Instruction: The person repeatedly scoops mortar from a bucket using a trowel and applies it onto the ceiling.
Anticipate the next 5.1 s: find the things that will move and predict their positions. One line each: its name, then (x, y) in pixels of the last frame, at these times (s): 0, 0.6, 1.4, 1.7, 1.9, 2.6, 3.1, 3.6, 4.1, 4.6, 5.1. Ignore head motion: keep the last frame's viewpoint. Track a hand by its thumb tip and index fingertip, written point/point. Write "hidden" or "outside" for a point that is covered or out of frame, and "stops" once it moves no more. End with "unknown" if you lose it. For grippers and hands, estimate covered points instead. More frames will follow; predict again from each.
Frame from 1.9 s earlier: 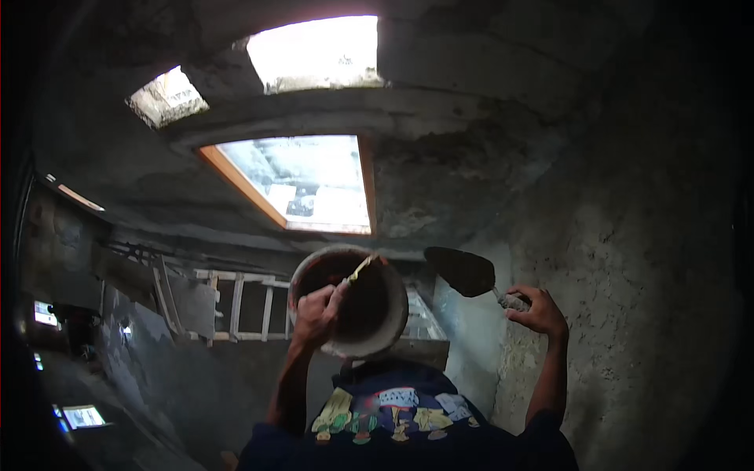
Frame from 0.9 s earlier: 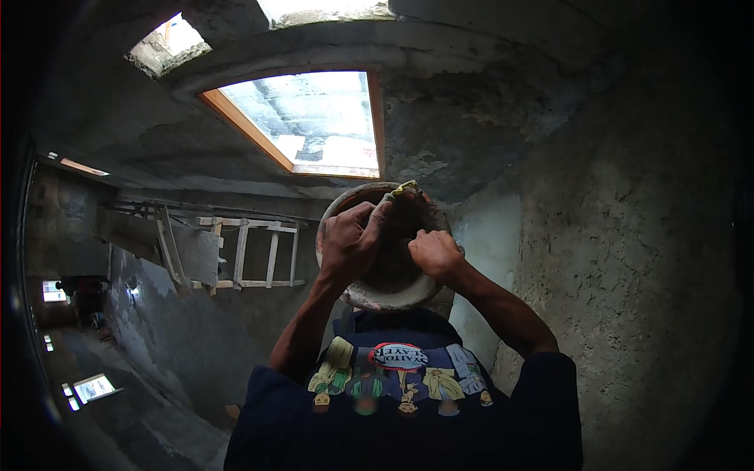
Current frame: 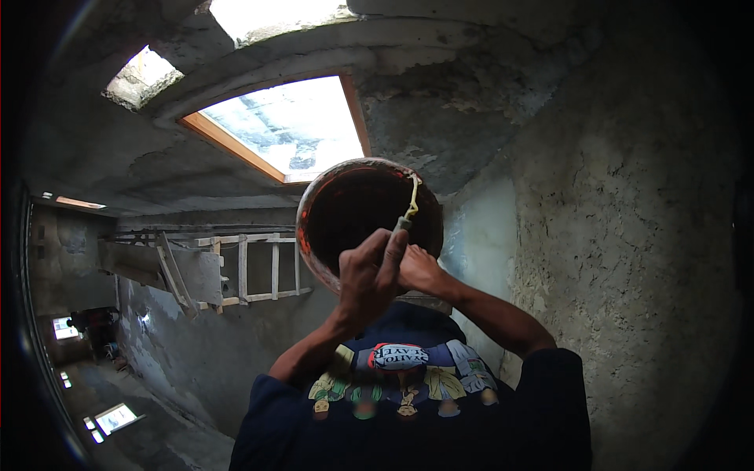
round mortar bucket with yellow handle: (369, 224) (354, 227) (353, 227) (351, 229) (349, 231) (355, 232) (358, 232) (352, 222) (305, 245) (300, 262) (322, 247)
pointed steel trowel: (390, 249) (371, 259) (390, 248) (399, 235) (403, 233) (410, 239) (414, 248) (433, 228) (448, 135) (424, 109) (440, 68)
left hand: (401, 234)/(395, 256) (334, 189)/(339, 216) (337, 197)/(339, 225) (333, 198)/(333, 225) (335, 198)/(334, 227) (353, 204)/(349, 230) (360, 204)/(359, 225) (337, 199)/(335, 224) (294, 234)/(295, 258) (278, 254)/(280, 277) (302, 245)/(302, 268)
right hand: (388, 272)/(395, 263) (404, 273)/(395, 250) (435, 268)/(424, 252) (444, 259)/(437, 242) (445, 261)/(441, 240) (449, 268)/(450, 247) (453, 270)/(452, 251) (473, 237)/(472, 219) (462, 138)/(464, 143) (447, 128)/(444, 118) (453, 68)/(458, 72)

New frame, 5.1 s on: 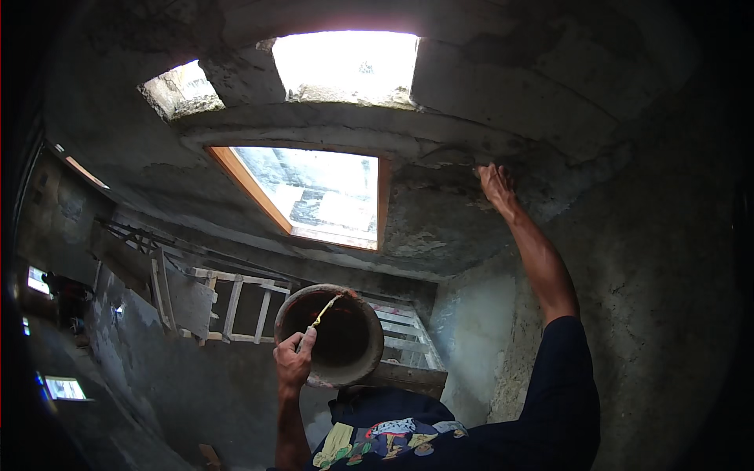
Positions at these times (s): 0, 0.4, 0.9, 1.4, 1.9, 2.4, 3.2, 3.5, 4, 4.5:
round mortar bucket with yellow handle: (330, 334) (328, 331) (336, 336) (357, 347) (365, 344) (361, 335) (332, 323) (314, 324) (307, 341) (320, 332)
pointed steel trowel: (468, 168) (491, 188) (383, 338) (382, 340) (369, 355) (361, 350) (448, 356) (468, 222) (444, 186) (449, 159)
left hand: (312, 329)/(306, 349) (320, 321)/(313, 341) (332, 316)/(328, 331) (361, 325)/(354, 338) (366, 327)/(362, 345) (336, 300)/(334, 327) (316, 306)/(307, 329) (296, 310)/(294, 334) (285, 325)/(286, 347) (300, 325)/(299, 346)
right hand: (480, 171)/(484, 174) (510, 224)/(513, 203) (426, 364)/(421, 341) (392, 349)/(396, 350) (377, 370)/(381, 360) (400, 367)/(391, 342) (484, 357)/(478, 347) (489, 237)/(489, 237) (460, 208)/(462, 194) (463, 163)/(465, 164)

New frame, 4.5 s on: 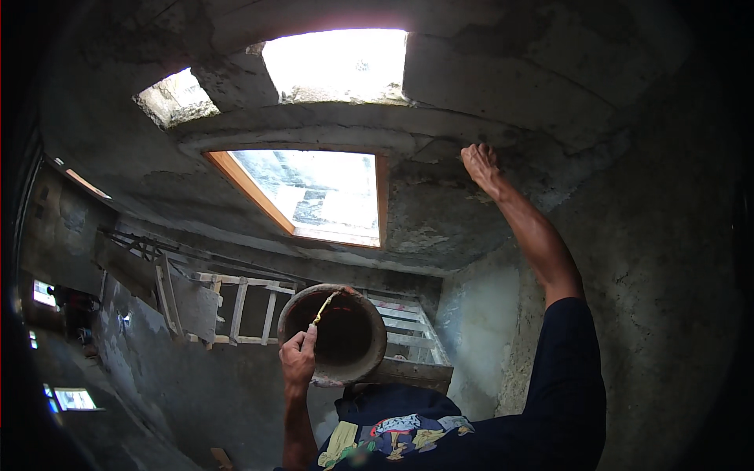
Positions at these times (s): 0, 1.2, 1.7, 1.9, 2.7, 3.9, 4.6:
round mortar bucket with yellow handle: (332, 333) (332, 334) (348, 330) (354, 333) (379, 345) (373, 329) (331, 317)
pointed steel trowel: (455, 155) (469, 161) (500, 196) (485, 279) (417, 331) (396, 342) (460, 322)
left hand: (312, 327)/(312, 348) (316, 326)/(314, 346) (335, 318)/(331, 338) (344, 318)/(340, 336) (384, 321)/(376, 334) (365, 304)/(360, 319) (316, 310)/(313, 330)
right hand: (469, 159)/(471, 160) (486, 165)/(489, 168) (516, 231)/(521, 210) (509, 320)/(515, 298) (399, 337)/(403, 332) (440, 359)/(434, 339) (490, 320)/(488, 319)

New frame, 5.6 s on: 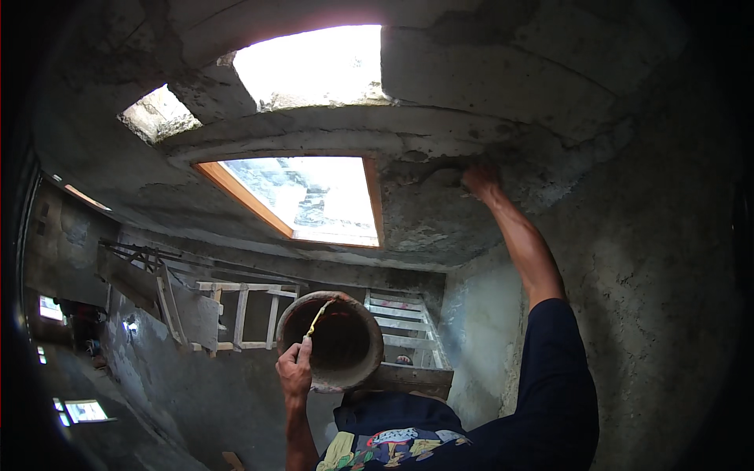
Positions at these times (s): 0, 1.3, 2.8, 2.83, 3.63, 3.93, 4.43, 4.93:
round mortar bucket with yellow handle: (330, 340) (332, 340) (339, 340) (338, 341) (366, 344) (376, 348) (386, 349) (375, 344)
pointed steel trowel: (451, 180) (466, 175) (476, 225) (472, 238) (396, 327) (397, 341) (395, 335) (384, 351)
left hand: (306, 339)/(306, 357) (314, 338)/(313, 357) (327, 333)/(325, 352) (328, 332)/(326, 352) (359, 315)/(359, 326) (377, 327)/(375, 338) (384, 325)/(380, 339) (379, 322)/(374, 337)
right hand: (469, 171)/(470, 167) (489, 175)/(488, 174) (500, 250)/(503, 228) (503, 267)/(504, 245) (401, 338)/(404, 337) (403, 348)/(407, 350) (407, 340)/(411, 339) (410, 365)/(407, 342)

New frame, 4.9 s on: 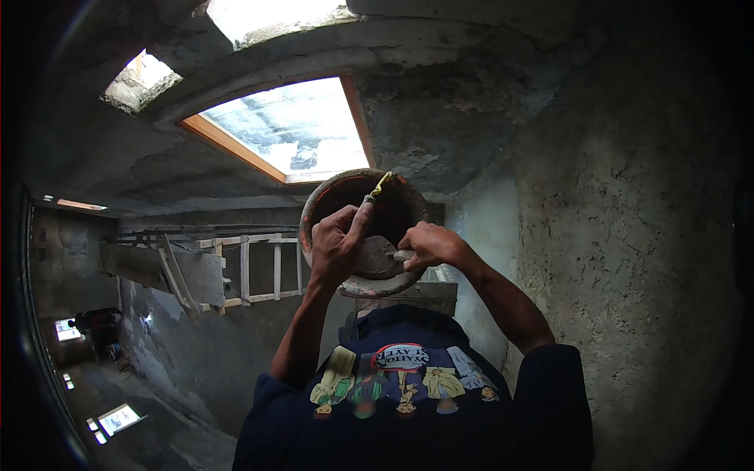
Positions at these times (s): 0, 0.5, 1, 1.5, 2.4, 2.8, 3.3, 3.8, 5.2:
round mortar bucket with yellow handle: (365, 232) (351, 230) (329, 228) (343, 230) (374, 223) (374, 229) (369, 228) (373, 222) (370, 246)
pointed steel trowel: (382, 257) (432, 252) (473, 218) (465, 120) (451, 89) (466, 87) (477, 111) (484, 96) (400, 240)
left hand: (366, 205)/(364, 226) (330, 206)/(328, 231) (322, 230)/(307, 251) (344, 242)/(321, 256) (393, 249)/(356, 262) (393, 252)/(356, 265) (389, 249)/(355, 263) (391, 244)/(356, 261) (375, 221)/(363, 241)
right hand: (409, 269)/(404, 246) (476, 259)/(469, 246) (502, 209)/(502, 210) (477, 136)/(481, 130) (474, 90)/(470, 85) (490, 100)/(488, 91) (488, 118)/(484, 105) (502, 104)/(496, 91) (406, 251)/(411, 246)

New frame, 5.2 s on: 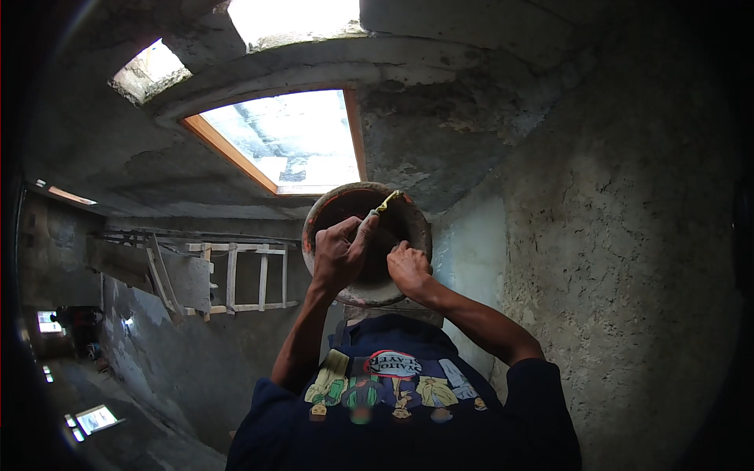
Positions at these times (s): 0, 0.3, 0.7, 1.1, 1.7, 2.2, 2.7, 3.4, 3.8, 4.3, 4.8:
round mortar bucket with yellow handle: (368, 244) (360, 241) (361, 244) (367, 239) (366, 232) (360, 230) (353, 238) (363, 233) stops
pointed steel trowel: (392, 247) (384, 251) (366, 271) (385, 265) (473, 242) (471, 155) (456, 148) (457, 108) (469, 105) (455, 118) (479, 107)
left hand: (374, 219)/(361, 239) (369, 212)/(363, 230) (367, 215)/(355, 236) (368, 212)/(358, 234) (376, 228)/(351, 250) (364, 244)/(336, 262) (360, 246)/(339, 266) (370, 247)/(346, 267) (372, 250)/(347, 269) (374, 251)/(348, 269) (375, 246)/(352, 265)
right hand: (398, 257)/(403, 253) (390, 257)/(393, 256) (379, 286)/(384, 276) (423, 278)/(420, 264) (506, 254)/(506, 244) (483, 166)/(487, 170) (471, 158)/(470, 147) (476, 107)/(476, 108) (493, 102)/(491, 101) (472, 118)/(473, 118) (488, 114)/(489, 104)

